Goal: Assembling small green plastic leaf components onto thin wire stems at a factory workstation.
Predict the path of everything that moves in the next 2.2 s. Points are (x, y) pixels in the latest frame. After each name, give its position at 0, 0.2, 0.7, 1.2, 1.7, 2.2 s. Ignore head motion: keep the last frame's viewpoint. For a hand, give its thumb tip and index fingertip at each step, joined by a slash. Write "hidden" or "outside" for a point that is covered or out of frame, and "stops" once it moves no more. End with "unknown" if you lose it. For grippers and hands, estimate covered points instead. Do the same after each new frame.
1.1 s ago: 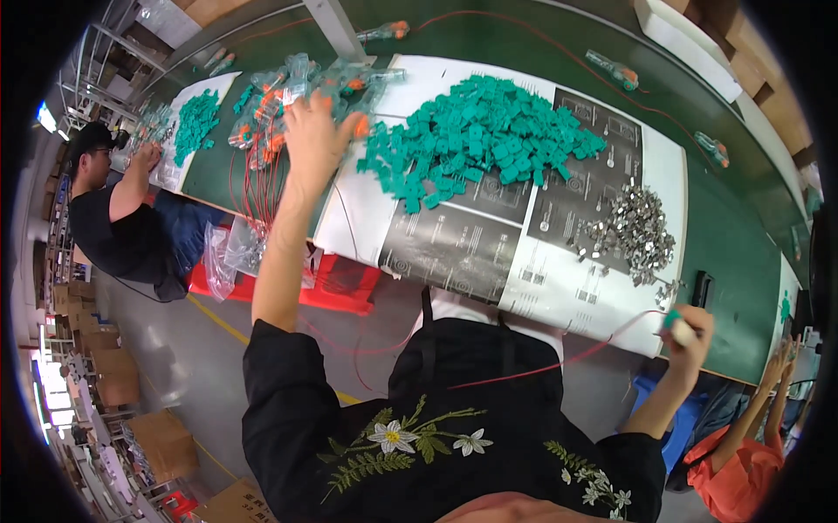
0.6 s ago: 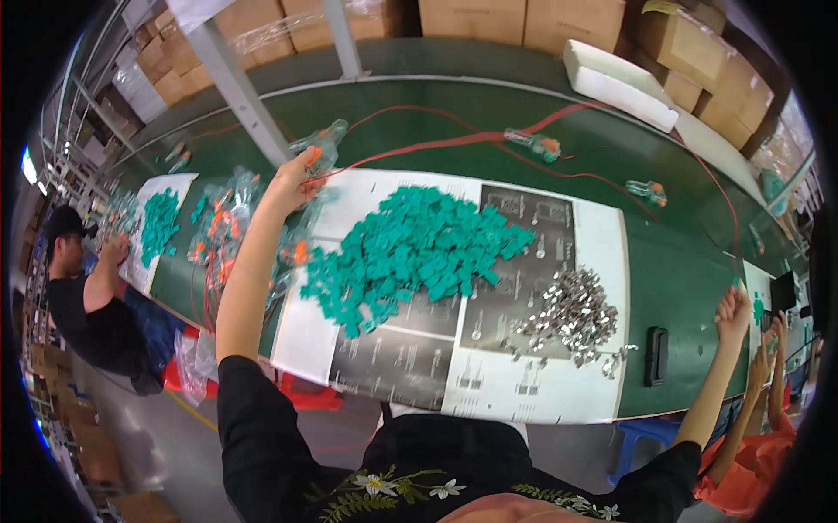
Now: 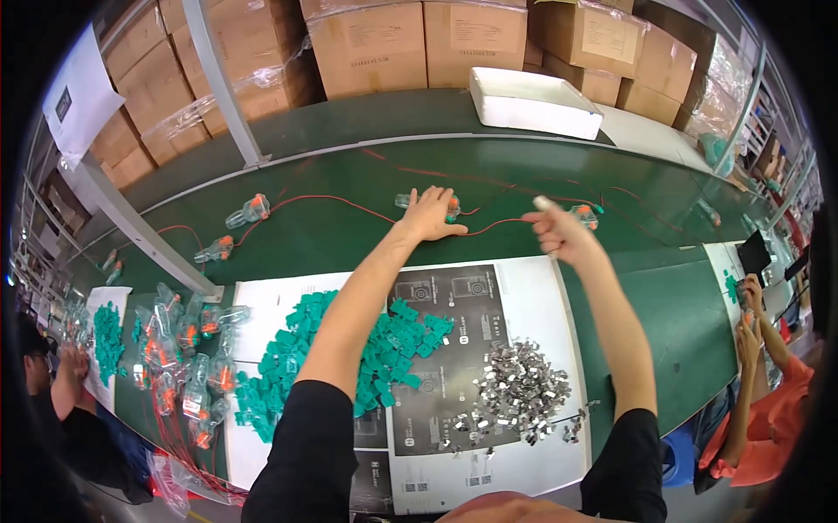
clear plastic toy with orange parts and red wire: (429, 204) (444, 219) (216, 332) (201, 370) (197, 400) (197, 400)
thin metal hand tool: hidden (525, 270) (535, 350) (533, 501) (501, 510) (471, 489)
left hand: (461, 219)/(451, 189) (477, 240)/(470, 210) (225, 322)/(228, 296) (225, 377)/(224, 352) outside (339, 516)/(332, 507)
right hand: (540, 197)/(527, 221) (519, 202)/(504, 223) (632, 164)/(627, 167) (601, 423)/(583, 448) (518, 459)/(510, 474) (498, 438)/(481, 446)

